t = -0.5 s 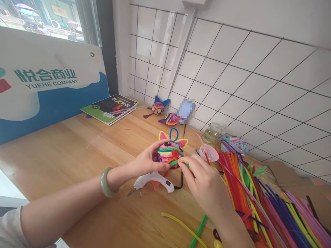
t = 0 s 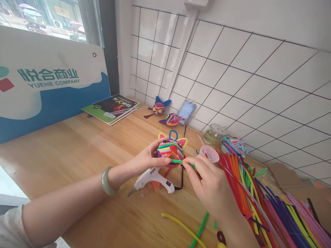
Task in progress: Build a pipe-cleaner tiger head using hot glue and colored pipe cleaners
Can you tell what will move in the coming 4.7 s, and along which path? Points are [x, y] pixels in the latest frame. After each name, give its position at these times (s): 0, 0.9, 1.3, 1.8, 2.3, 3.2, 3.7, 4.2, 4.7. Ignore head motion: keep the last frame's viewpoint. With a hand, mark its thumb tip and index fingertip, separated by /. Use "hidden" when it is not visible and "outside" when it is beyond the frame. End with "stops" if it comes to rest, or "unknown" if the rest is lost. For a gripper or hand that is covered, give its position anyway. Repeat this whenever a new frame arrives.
multicolored pipe-cleaner tiger head: [170, 151] [170, 150] [169, 149] [168, 146] [167, 144] stops
green pipe cleaner with bent tip: [186, 164] [174, 160] [173, 158] [171, 152] [170, 151] [170, 153] [170, 152] [170, 151] [172, 150]
left hand: [170, 160]/[170, 140] [173, 167]/[172, 141] [172, 165]/[170, 140] [171, 158]/[166, 137] [170, 156]/[166, 135] [170, 159]/[167, 135] [169, 159]/[167, 136] [168, 155]/[167, 135] [167, 153]/[165, 133]
right hand: [187, 165]/[184, 164] [179, 162]/[177, 164] [177, 162]/[175, 161] [174, 165]/[172, 154] [177, 166]/[171, 155] [177, 166]/[171, 155] [176, 166]/[171, 156] [177, 165]/[172, 154] [179, 163]/[175, 156]

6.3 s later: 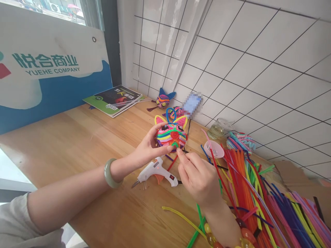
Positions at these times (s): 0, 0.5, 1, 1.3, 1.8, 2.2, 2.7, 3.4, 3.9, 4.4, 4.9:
multicolored pipe-cleaner tiger head: [171, 134] [168, 134] [168, 133] [169, 133] [170, 133] [170, 133] [171, 133] [166, 130] [161, 124] [160, 122] [162, 127]
green pipe cleaner with bent tip: [175, 144] [172, 147] [172, 147] [173, 147] [176, 148] [177, 147] [177, 147] [200, 141] [204, 161] [196, 139] [196, 139]
white hot glue gun: [156, 170] [156, 170] [156, 170] [156, 170] [156, 170] [156, 170] [156, 170] [156, 170] [156, 170] [160, 172] [206, 146]
left hand: [173, 147]/[169, 126] [172, 146]/[164, 127] [173, 147]/[164, 127] [173, 149]/[167, 126] [172, 154]/[169, 125] [172, 154]/[169, 124] [172, 156]/[169, 124] [170, 145]/[162, 120] [167, 137]/[156, 115] [163, 133]/[154, 114] [167, 139]/[159, 116]
right hand: [183, 162]/[176, 149] [179, 163]/[172, 151] [179, 163]/[174, 152] [180, 162]/[175, 151] [183, 160]/[178, 151] [183, 161]/[178, 151] [183, 160]/[179, 149] [207, 153]/[201, 147] [193, 157]/[189, 155] [167, 175]/[166, 177] [207, 152]/[200, 156]

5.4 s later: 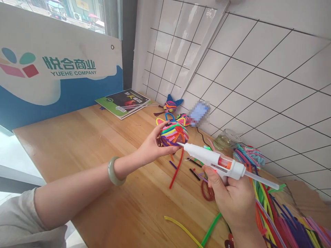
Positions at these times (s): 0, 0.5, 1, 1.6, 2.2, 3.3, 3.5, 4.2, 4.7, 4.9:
multicolored pipe-cleaner tiger head: [173, 134] [175, 133] [175, 133] [175, 134] [175, 134] [175, 136] [175, 136] [174, 136] [173, 135] [178, 144]
white hot glue gun: [215, 161] [216, 162] [215, 162] [215, 163] [214, 163] [215, 163] [215, 162] [224, 158] [239, 154] [241, 152]
left hand: [178, 149]/[172, 123] [177, 146]/[173, 123] [177, 146]/[173, 123] [178, 145]/[172, 123] [178, 146]/[173, 124] [177, 146]/[173, 124] [177, 146]/[173, 124] [176, 145]/[172, 124] [175, 145]/[171, 124] [178, 152]/[178, 132]
right hand: [207, 167]/[208, 163] [207, 168]/[210, 159] [206, 169]/[210, 160] [206, 169]/[210, 160] [206, 170]/[210, 160] [207, 170]/[209, 160] [207, 170]/[210, 160] [218, 164]/[212, 165] [246, 158]/[225, 161] [250, 157]/[230, 160]

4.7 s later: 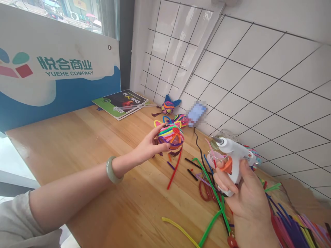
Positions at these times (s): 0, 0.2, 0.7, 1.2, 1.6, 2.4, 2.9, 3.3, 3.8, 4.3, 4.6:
multicolored pipe-cleaner tiger head: [170, 136] [175, 145] [181, 162] [179, 158] [171, 139] [164, 131] [167, 131] [170, 134] [174, 140] [177, 144] [178, 145]
green pipe cleaner with bent tip: [215, 191] [215, 191] [215, 191] [215, 191] [215, 191] [215, 191] [215, 191] [203, 164] [202, 153] [191, 150] [191, 150]
white hot glue gun: [234, 154] [237, 152] [252, 152] [288, 158] [252, 158] [194, 172] [165, 180] stops
left hand: [172, 145]/[168, 124] [175, 153]/[175, 132] [175, 168]/[184, 147] [174, 162]/[182, 145] [168, 142]/[171, 131] [165, 137]/[163, 121] [167, 137]/[165, 121] [170, 141]/[168, 124] [173, 145]/[171, 128] [177, 149]/[177, 133] [179, 153]/[177, 133]
right hand: [242, 159]/[222, 162] [245, 158]/[226, 160] [264, 158]/[241, 163] [301, 164]/[280, 169] [269, 161]/[248, 168] [197, 170]/[194, 178] [178, 170]/[178, 179] [205, 169]/[201, 170] [208, 163]/[203, 156] [200, 166]/[194, 156] [198, 166]/[194, 156]

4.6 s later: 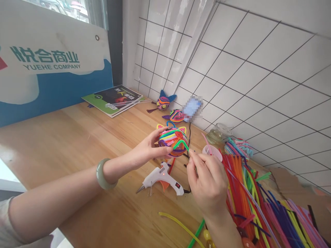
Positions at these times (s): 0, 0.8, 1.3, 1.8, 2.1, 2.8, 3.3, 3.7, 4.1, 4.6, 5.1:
green pipe cleaner with bent tip: [185, 145] [183, 146] [181, 145] [178, 147] [178, 147] [177, 149] stops
left hand: [174, 149]/[172, 129] [174, 151]/[172, 130] [173, 151]/[171, 130] [173, 153]/[171, 131] [174, 154]/[171, 131] stops
right hand: [194, 161]/[189, 151] [193, 161]/[187, 151] [190, 162]/[185, 151] [187, 165]/[181, 146] [187, 165]/[181, 146] [186, 165]/[180, 148] stops

